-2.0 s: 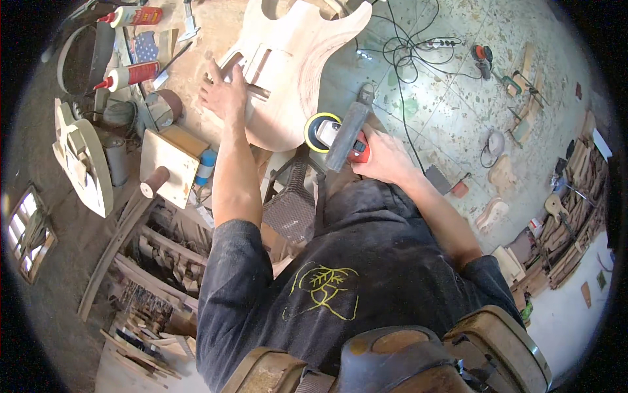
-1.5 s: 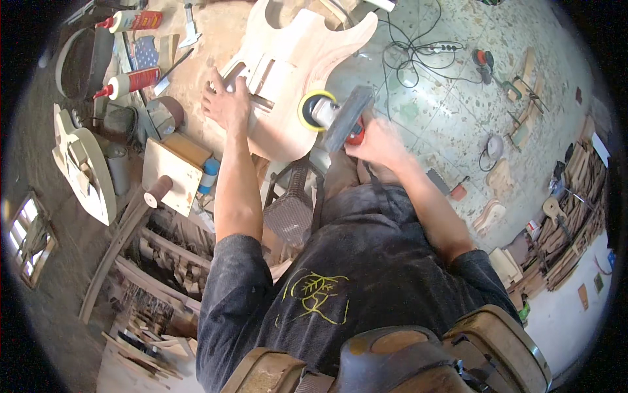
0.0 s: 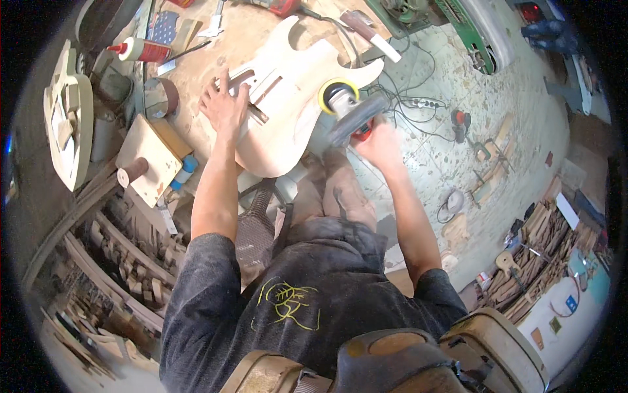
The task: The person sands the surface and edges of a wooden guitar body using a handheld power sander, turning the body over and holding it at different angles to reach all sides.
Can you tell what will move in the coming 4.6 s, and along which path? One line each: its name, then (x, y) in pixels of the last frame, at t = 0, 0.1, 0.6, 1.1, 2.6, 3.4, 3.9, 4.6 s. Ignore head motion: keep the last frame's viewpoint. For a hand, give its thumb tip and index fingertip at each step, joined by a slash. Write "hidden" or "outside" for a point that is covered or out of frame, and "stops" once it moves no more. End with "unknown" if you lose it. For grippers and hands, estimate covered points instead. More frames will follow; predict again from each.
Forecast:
handheld power sander with yellow disc: (353, 113) (365, 102) (339, 111) (337, 127) (329, 162) (325, 147) (322, 156) (322, 132)
right hand: (357, 132)/(369, 122) (363, 126)/(375, 118) (353, 128)/(363, 114) (349, 142)/(355, 126) (335, 184)/(344, 168) (326, 173)/(339, 153) (327, 177)/(340, 160) (323, 162)/(338, 144)

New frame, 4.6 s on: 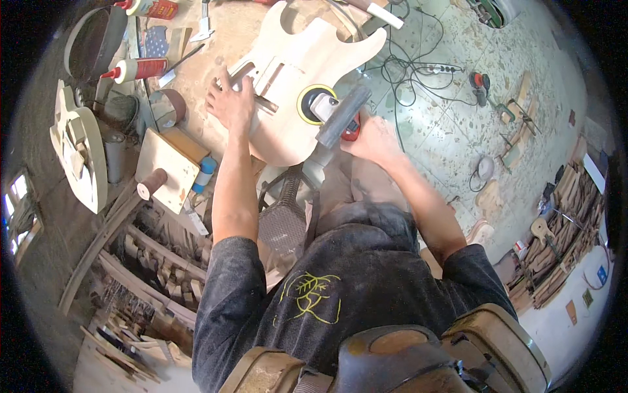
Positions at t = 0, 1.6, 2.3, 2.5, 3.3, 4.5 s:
handheld power sander with yellow disc: (336, 113) (380, 77) (360, 85) (344, 103) (347, 119) (338, 132)
right hand: (342, 143)/(354, 122) (387, 100)/(404, 82) (371, 106)/(379, 88) (364, 110)/(369, 92) (364, 131)/(363, 111) (361, 134)/(359, 114)

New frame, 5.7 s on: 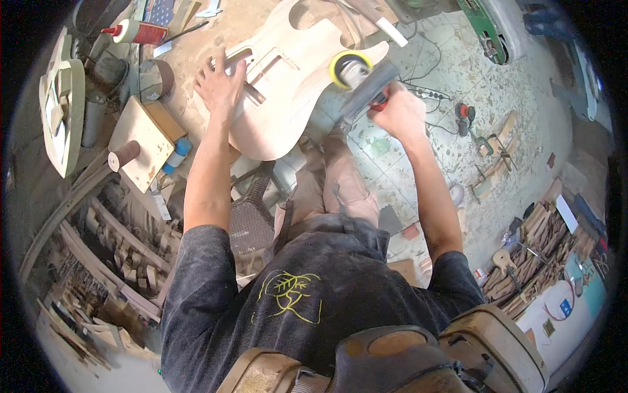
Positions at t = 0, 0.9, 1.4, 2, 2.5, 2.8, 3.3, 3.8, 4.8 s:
handheld power sander with yellow disc: (362, 85) (324, 138) (324, 127) (362, 92) (366, 93) (353, 95) (330, 103) (339, 97) (327, 121)
right hand: (369, 111)/(383, 96) (336, 161)/(347, 143) (332, 151)/(346, 130) (348, 115)/(370, 107) (368, 118)/(386, 105) (359, 118)/(376, 103) (345, 121)/(359, 105) (348, 120)/(361, 103) (343, 138)/(347, 117)

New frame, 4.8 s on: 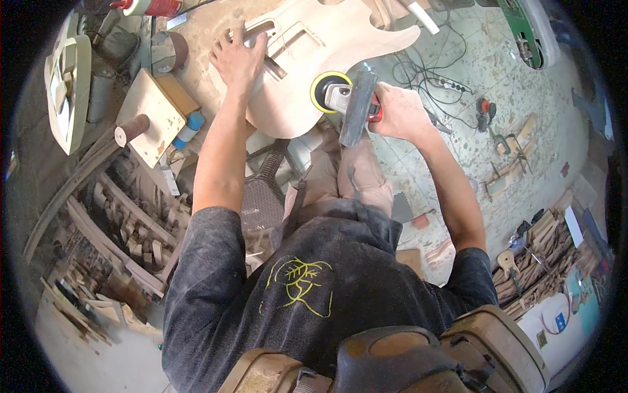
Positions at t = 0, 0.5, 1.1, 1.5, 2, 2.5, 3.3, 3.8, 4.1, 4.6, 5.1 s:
handheld power sander with yellow disc: (351, 102) (343, 114) (340, 105) (389, 68) (423, 72) (347, 86) (405, 61) (356, 138) (337, 140) (354, 88) (424, 77)
right hand: (367, 121)/(373, 99) (366, 123)/(370, 103) (361, 116)/(369, 97) (396, 96)/(411, 78) (424, 99)/(441, 86) (370, 101)/(374, 79) (413, 89)/(428, 72) (361, 165)/(374, 143) (345, 168)/(357, 143) (350, 118)/(370, 102) (405, 96)/(430, 91)

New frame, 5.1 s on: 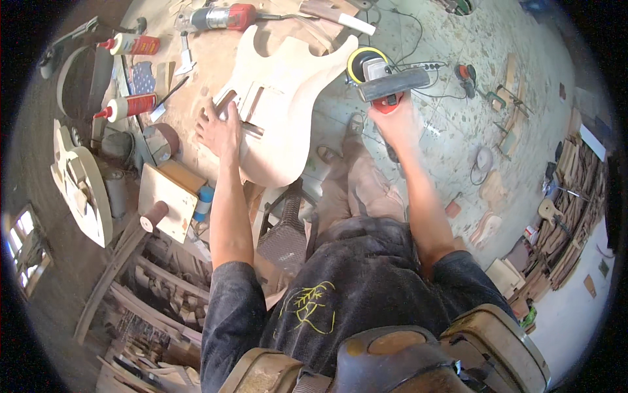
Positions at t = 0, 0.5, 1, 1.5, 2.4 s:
handheld power sander with yellow disc: (381, 80) (334, 100) (335, 122) (333, 170) (326, 138)
right hand: (372, 106)/(393, 90) (352, 118)/(357, 97) (355, 132)/(355, 112) (354, 176)/(348, 152) (345, 153)/(352, 135)

